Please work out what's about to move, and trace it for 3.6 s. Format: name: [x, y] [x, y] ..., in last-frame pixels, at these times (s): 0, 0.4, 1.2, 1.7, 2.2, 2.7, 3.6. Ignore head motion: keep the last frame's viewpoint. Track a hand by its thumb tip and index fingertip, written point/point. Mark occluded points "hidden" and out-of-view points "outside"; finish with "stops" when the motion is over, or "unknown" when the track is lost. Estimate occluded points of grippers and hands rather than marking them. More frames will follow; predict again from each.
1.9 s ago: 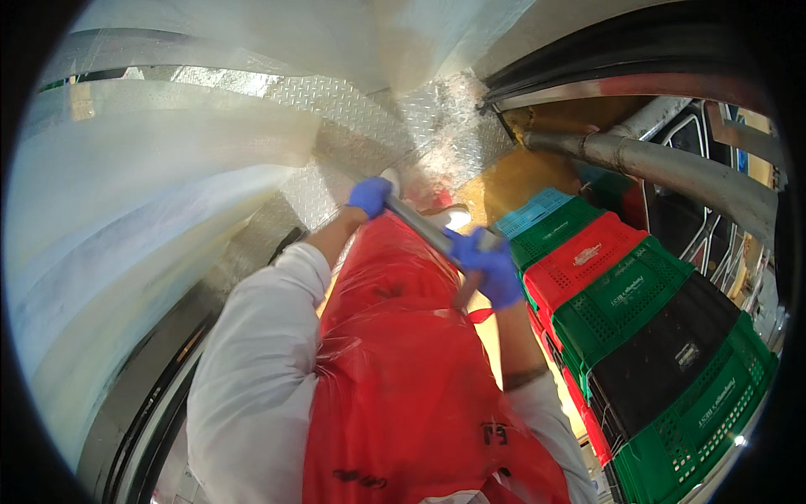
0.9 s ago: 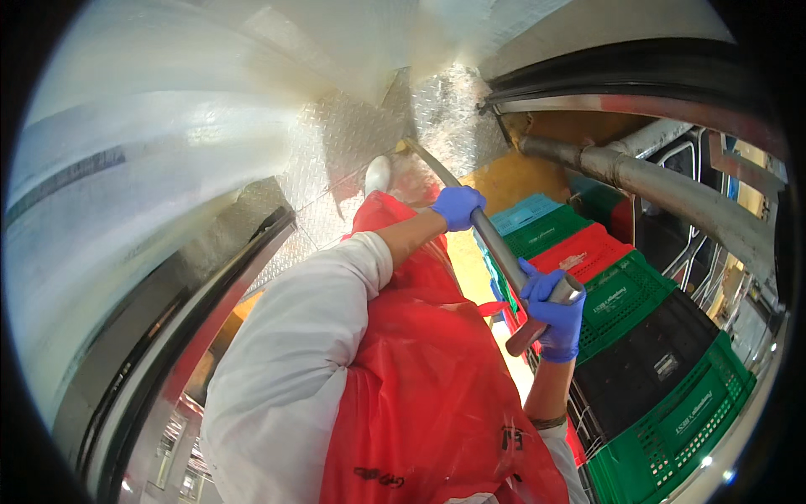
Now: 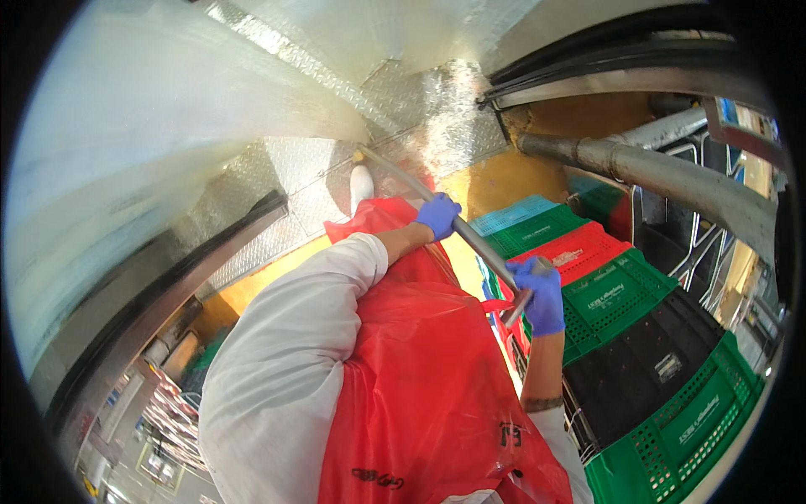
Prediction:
long metal T-handled floor scraper: [463, 229] [477, 260] [455, 122] [504, 220] [540, 201] [508, 209] [468, 174]
translucent plastic strip curtain: [208, 101] [208, 101] [208, 101] outside outside [261, 16] [304, 18]
left hand: [453, 220]/[456, 212] [457, 244]/[464, 241] [444, 103]/[451, 96] [451, 115]/[432, 96] [442, 41]/[448, 33] outside/[310, 5] [416, 57]/[408, 52]
right hand: [523, 278]/[528, 273] [522, 329]/[530, 325] [482, 159]/[486, 163] [551, 321]/[551, 321] [580, 224]/[578, 221] [544, 193]/[537, 187] [522, 149]/[512, 156]

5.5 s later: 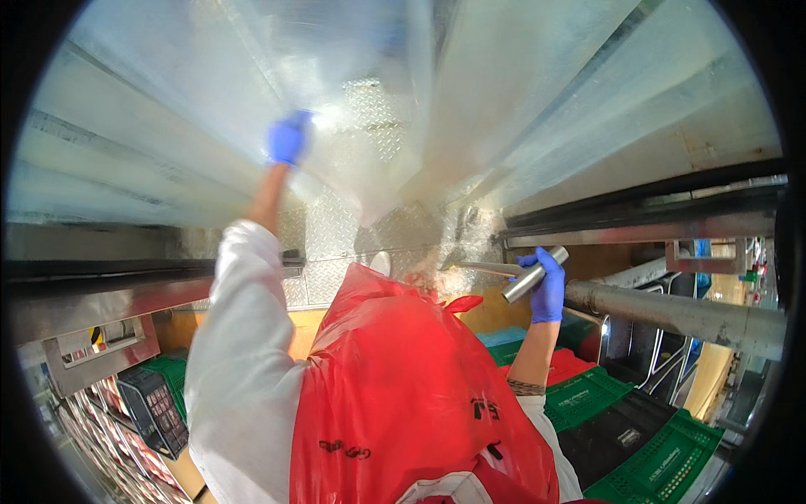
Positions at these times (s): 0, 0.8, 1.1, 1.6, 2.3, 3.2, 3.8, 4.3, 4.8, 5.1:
long metal T-handled floor scraper: [494, 268] [516, 289] [518, 289] [512, 293] [522, 293] [554, 318] [551, 307] [549, 291] [546, 315] [546, 324]
translucent plastic strip curtain: [340, 113] [366, 102] [357, 93] [337, 94] [330, 88] [355, 103] [438, 82] [408, 99] [389, 99] [376, 122]
left hand: [308, 120]/[308, 120] [332, 139]/[292, 116] [296, 82]/[271, 82] [326, 73]/[328, 72] [242, 61]/[236, 55] [333, 93]/[329, 86] [519, 113]/[516, 113] [454, 132]/[450, 127] [425, 120]/[423, 117] [433, 147]/[432, 143]
right hand: [542, 252]/[531, 258] [563, 283]/[550, 289] [564, 292]/[550, 297] [573, 313]/[556, 316] [562, 302]/[550, 304] [577, 332]/[566, 332] [576, 335]/[568, 332] [583, 303]/[569, 305] [571, 320]/[562, 317] [571, 335]/[562, 334]

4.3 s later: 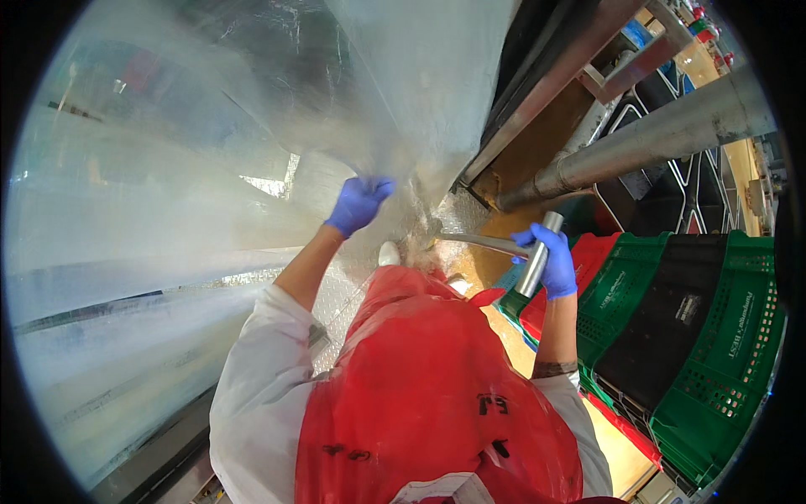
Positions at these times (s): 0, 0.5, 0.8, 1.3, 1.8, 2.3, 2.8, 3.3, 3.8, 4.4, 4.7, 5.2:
long metal T-handled floor scraper: [491, 242] [503, 269] [510, 277] [508, 270] [496, 257] [481, 246] [484, 243] [483, 238] [509, 248] [513, 268] [479, 249] [473, 191]
translucent plastic strip curtain: [277, 157] [257, 174] [263, 199] [293, 178] [312, 126] [312, 94] [306, 78] [337, 82] [303, 124] [287, 142] stops
left hand: [321, 159]/[317, 156] [278, 183]/[277, 181] [305, 195]/[305, 190] [349, 222]/[352, 218] [375, 136]/[331, 126] [332, 94]/[324, 98] [397, 69]/[373, 52] [416, 99]/[411, 92] [443, 144]/[426, 105] [436, 168]/[424, 152] [476, 250]/[471, 238] [459, 189]/[463, 185]
right hand: [536, 228]/[526, 237] [533, 256]/[525, 256] [545, 270]/[537, 272] [549, 277]/[542, 277] [552, 279]/[539, 280] [528, 260]/[514, 264] [542, 268]/[528, 272] [532, 266]/[519, 268] [553, 254]/[539, 258] [531, 290]/[527, 283] [489, 236]/[485, 229] [507, 201]/[504, 202]

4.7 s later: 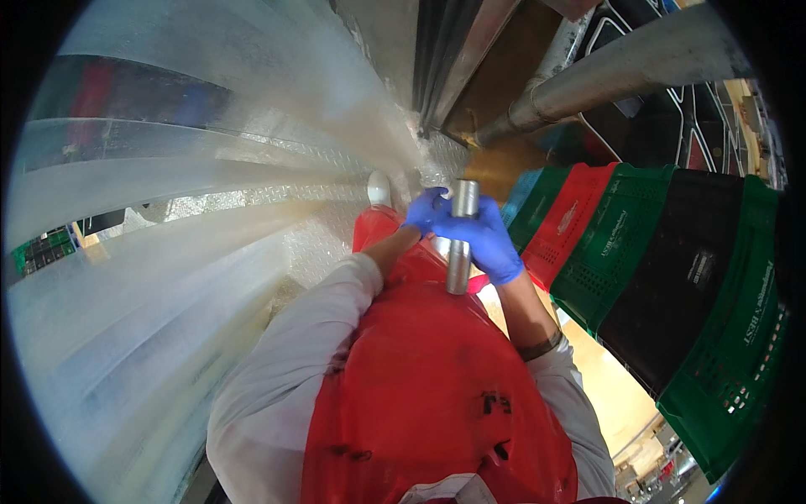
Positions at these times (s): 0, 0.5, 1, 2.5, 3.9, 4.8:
long metal T-handled floor scraper: [447, 217] [426, 151] [456, 195] outside outside [377, 63]
left hand: [451, 207]/[443, 193] [415, 145]/[420, 139] [453, 194]/[459, 190] [445, 16]/[432, 3] outside [421, 55]/[415, 44]
right hand: [440, 226]/[435, 216] [459, 169]/[458, 169] [505, 241]/[499, 239] outside unknown

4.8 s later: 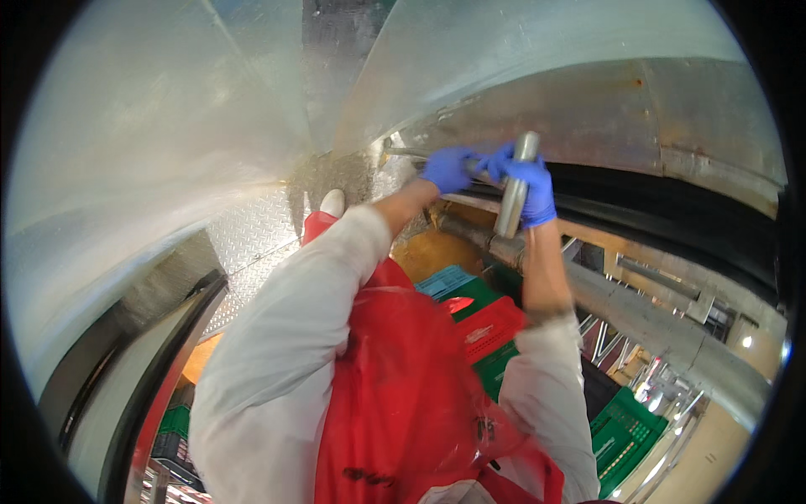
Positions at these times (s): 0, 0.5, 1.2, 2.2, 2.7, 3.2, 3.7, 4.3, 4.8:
long metal T-handled floor scraper: [471, 165] [573, 176] [443, 153] [437, 277] [395, 251] [433, 320] [358, 257] [438, 321] [459, 291]
translucent plastic strip curtain: [233, 120] [233, 120] [233, 120] [233, 120] [233, 120] [233, 120] [233, 120] [233, 120] [293, 118]
left hand: [495, 175]/[498, 161] [542, 173]/[552, 162] [428, 150]/[431, 143] [414, 264]/[420, 261] [379, 238]/[384, 221] [414, 307]/[421, 305] [333, 235]/[339, 228] [417, 310]/[428, 301] [434, 101]/[440, 73]
right hand: [532, 167]/[526, 157] [697, 184]/[670, 174] [506, 168]/[502, 165] [495, 346]/[491, 343] [429, 295]/[435, 293] [473, 383]/[481, 380] [399, 311]/[403, 306] [483, 374]/[484, 371] [492, 313]/[489, 310]

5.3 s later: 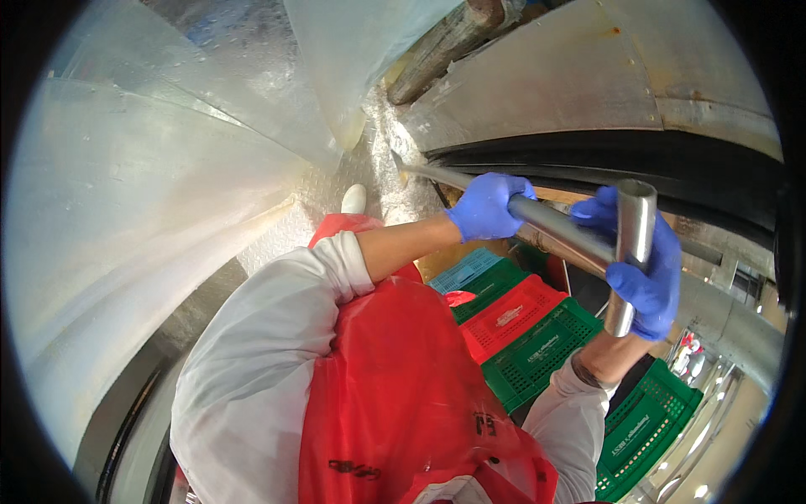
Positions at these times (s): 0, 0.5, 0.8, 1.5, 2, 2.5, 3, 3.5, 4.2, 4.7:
long metal T-handled floor scraper: [529, 209] [473, 123] [455, 128] [448, 155] [494, 160] [586, 156] [506, 148] [463, 165] [436, 171] [486, 163]
left hand: [521, 217]/[528, 202] [492, 128]/[481, 117] [475, 135]/[471, 126] [457, 155]/[456, 146] [510, 162]/[500, 143] [578, 165]/[584, 142] [514, 152]/[521, 136] [471, 162]/[468, 149] [450, 173]/[449, 162] [501, 170]/[497, 153]
right hand: [609, 272]/[605, 191] [497, 145]/[489, 116] [467, 132]/[471, 116] [442, 173]/[442, 153] [488, 174]/[489, 150] [741, 268]/[729, 187] [533, 144]/[539, 121] [487, 163]/[487, 147] [438, 205]/[444, 188] [489, 175]/[495, 158]

